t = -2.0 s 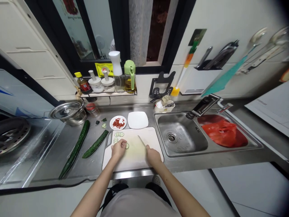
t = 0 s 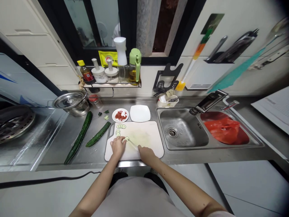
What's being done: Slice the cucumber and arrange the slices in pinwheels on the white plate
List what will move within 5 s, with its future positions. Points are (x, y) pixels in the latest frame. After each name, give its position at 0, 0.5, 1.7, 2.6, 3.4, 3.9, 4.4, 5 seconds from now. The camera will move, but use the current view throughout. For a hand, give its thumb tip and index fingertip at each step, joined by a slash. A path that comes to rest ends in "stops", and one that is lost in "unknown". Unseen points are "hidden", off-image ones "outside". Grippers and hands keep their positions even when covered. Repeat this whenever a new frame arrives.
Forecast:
kitchen knife: (135, 145) (133, 144) (134, 142) (139, 141) (148, 135) stops
cucumber slice: (127, 139) (127, 138) (127, 138) (127, 138) (128, 138) (127, 139) (118, 136) (118, 136)
left hand: (125, 139)/(125, 138) (125, 139)/(125, 138) (125, 139)/(125, 138) (125, 140)/(125, 138) (126, 138)/(126, 138) (125, 140)/(126, 138) (116, 137)/(117, 135) (118, 135)/(118, 133)
right hand: (143, 153)/(140, 150) (141, 151)/(138, 148) (142, 143)/(139, 143) (147, 145)/(144, 142) (153, 143)/(151, 140) stops

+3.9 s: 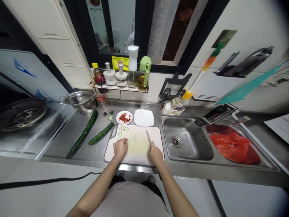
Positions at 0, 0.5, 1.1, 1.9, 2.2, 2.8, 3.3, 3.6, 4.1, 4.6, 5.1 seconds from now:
kitchen knife: (149, 139) (149, 139) (148, 139) (148, 139) (148, 139) (149, 140) (149, 140) (146, 144) (138, 150) stops
cucumber slice: (128, 142) (120, 138) (120, 137) hidden hidden hidden hidden hidden hidden hidden hidden
cucumber slice: (126, 129) (126, 129) (126, 129) (127, 129) (127, 129) (129, 139) (131, 141) stops
left hand: (126, 142)/(127, 141) (117, 138)/(119, 137) (120, 136)/(120, 135) (126, 130)/(126, 128) (126, 130)/(126, 129) (129, 138)/(132, 140) (129, 138)/(133, 138) (129, 141)/(129, 140) stops
right hand: (152, 149)/(151, 145) (152, 149)/(151, 145) (152, 149)/(151, 144) (153, 149)/(151, 145) (153, 150)/(151, 145) (153, 149)/(151, 145) (152, 150)/(151, 145) (151, 153)/(149, 149) (145, 159)/(142, 155) stops

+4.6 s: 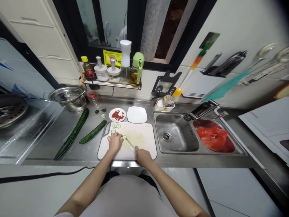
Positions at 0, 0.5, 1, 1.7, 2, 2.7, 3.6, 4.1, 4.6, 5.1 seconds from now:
kitchen knife: (132, 145) (132, 144) (130, 143) (131, 143) (131, 144) (131, 142) (142, 137) stops
cucumber slice: (124, 137) (124, 137) (124, 137) (125, 137) (125, 138) (125, 138) (125, 138) (126, 138) (125, 140) (115, 139)
left hand: (123, 138)/(123, 136) (123, 138)/(123, 137) (123, 138)/(123, 137) (123, 138)/(123, 136) (123, 138)/(124, 137) (123, 138)/(124, 137) (123, 138)/(124, 137) (124, 137)/(125, 136) (123, 140)/(124, 141) (113, 139)/(114, 140)
right hand: (139, 154)/(136, 150) (139, 152)/(135, 149) (137, 150)/(134, 147) (139, 152)/(135, 148) (140, 153)/(135, 147) (139, 148)/(135, 146) (146, 145)/(145, 141) (146, 145)/(144, 141) stops

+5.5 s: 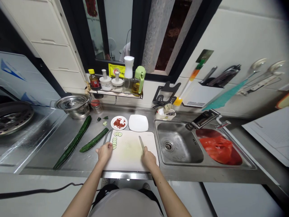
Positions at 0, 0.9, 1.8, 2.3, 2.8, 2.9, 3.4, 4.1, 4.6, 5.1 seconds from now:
kitchen knife: (142, 145) (142, 144) (142, 144) (142, 144) (142, 145) (142, 147) (133, 155) (132, 155) (132, 154) (131, 152)
cucumber slice: (120, 134) (120, 134) (124, 140) (125, 147) stops
left hand: (111, 146)/(112, 146) (119, 136)/(118, 132) (122, 139)/(123, 138) (124, 145)/(126, 146) (122, 145)/(124, 144) stops
right hand: (146, 155)/(145, 149) (146, 155)/(144, 149) (146, 155)/(145, 149) (146, 155)/(144, 150) (146, 155)/(144, 149) (146, 156)/(144, 151) (140, 164)/(137, 160) (139, 164)/(136, 159) (138, 164)/(135, 159) (137, 162)/(134, 157)

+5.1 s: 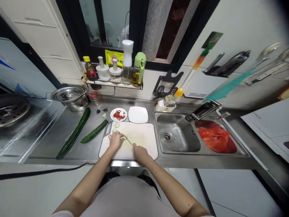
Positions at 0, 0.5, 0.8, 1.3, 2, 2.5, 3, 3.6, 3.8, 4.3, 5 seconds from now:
kitchen knife: (131, 143) (130, 143) (131, 143) (130, 141) (131, 141) (135, 141) (142, 137) (141, 136) stops
cucumber slice: (125, 137) (125, 137) (125, 137) (125, 137) (125, 137) (125, 137) (125, 137) (126, 137) (126, 138) (116, 141) (114, 140)
left hand: (124, 138)/(124, 136) (124, 138)/(123, 136) (124, 138)/(124, 136) (124, 138)/(124, 136) (124, 138)/(124, 136) (124, 138)/(124, 137) (123, 138)/(124, 136) (125, 136)/(126, 136) (126, 137)/(127, 139) (114, 141)/(115, 140) (112, 139)/(113, 140)
right hand: (137, 152)/(134, 147) (137, 152)/(134, 147) (137, 152)/(134, 147) (137, 149)/(134, 145) (138, 145)/(136, 144) (143, 147)/(140, 144) (145, 145)/(144, 141) stops

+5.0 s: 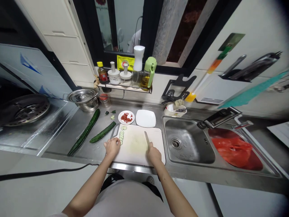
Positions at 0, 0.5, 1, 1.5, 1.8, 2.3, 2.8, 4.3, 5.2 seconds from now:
kitchen knife: (147, 139) (147, 139) (147, 139) (147, 139) (147, 139) (147, 139) (148, 140) (138, 151) (136, 149)
cucumber slice: (125, 128) (125, 128) (125, 128) (125, 128) (125, 128) (124, 128) (129, 135) (130, 142) (131, 142)
left hand: (119, 141)/(119, 143) (124, 131)/(123, 127) (124, 129)/(124, 128) (124, 128)/(125, 127) (124, 128)/(124, 127) (124, 127)/(124, 127) (126, 132)/(129, 131) (129, 140)/(129, 141) (128, 141)/(130, 141)
right hand: (150, 150)/(150, 145) (150, 151)/(149, 145) (151, 151)/(150, 145) (151, 151)/(150, 145) (151, 151)/(149, 146) (151, 151)/(149, 145) (151, 151)/(149, 145) (145, 162)/(142, 156) (142, 159)/(139, 153)

